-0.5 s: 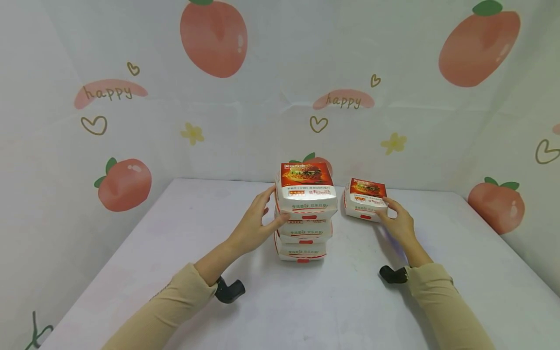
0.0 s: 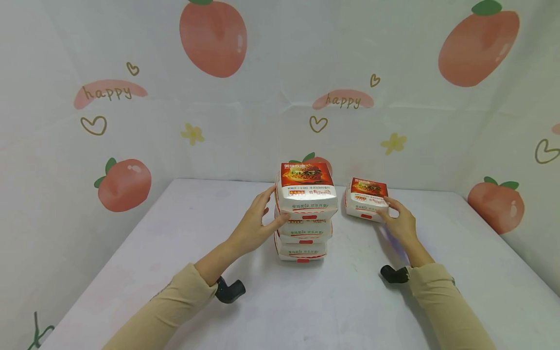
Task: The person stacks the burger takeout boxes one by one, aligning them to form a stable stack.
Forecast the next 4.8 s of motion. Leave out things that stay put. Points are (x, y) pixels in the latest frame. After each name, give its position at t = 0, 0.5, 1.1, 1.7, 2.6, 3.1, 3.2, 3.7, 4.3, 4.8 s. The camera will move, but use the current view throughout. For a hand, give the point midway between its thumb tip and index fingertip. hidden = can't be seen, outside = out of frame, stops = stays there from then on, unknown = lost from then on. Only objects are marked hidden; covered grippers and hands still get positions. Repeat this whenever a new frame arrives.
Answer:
white and red burger takeout box: (367, 199) (369, 195) (369, 191) (369, 184) (373, 175) (372, 167) (372, 166) (371, 157) (368, 148) (355, 146)
right hand: (382, 204) (385, 201) (386, 197) (386, 190) (392, 181) (394, 174) (394, 174) (394, 164) (391, 156) (379, 154)

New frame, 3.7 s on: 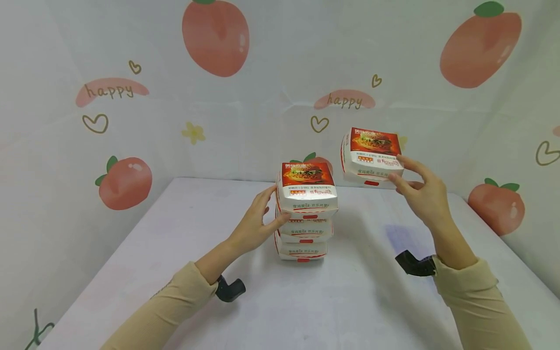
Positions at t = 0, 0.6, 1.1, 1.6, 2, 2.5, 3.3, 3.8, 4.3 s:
white and red burger takeout box: (372, 157) (369, 147) (356, 146) (342, 148) (331, 151) (320, 155) (312, 159) (312, 160) hidden
right hand: (395, 164) (393, 155) (380, 154) (366, 155) (356, 158) (345, 161) (336, 162) (334, 162) unknown

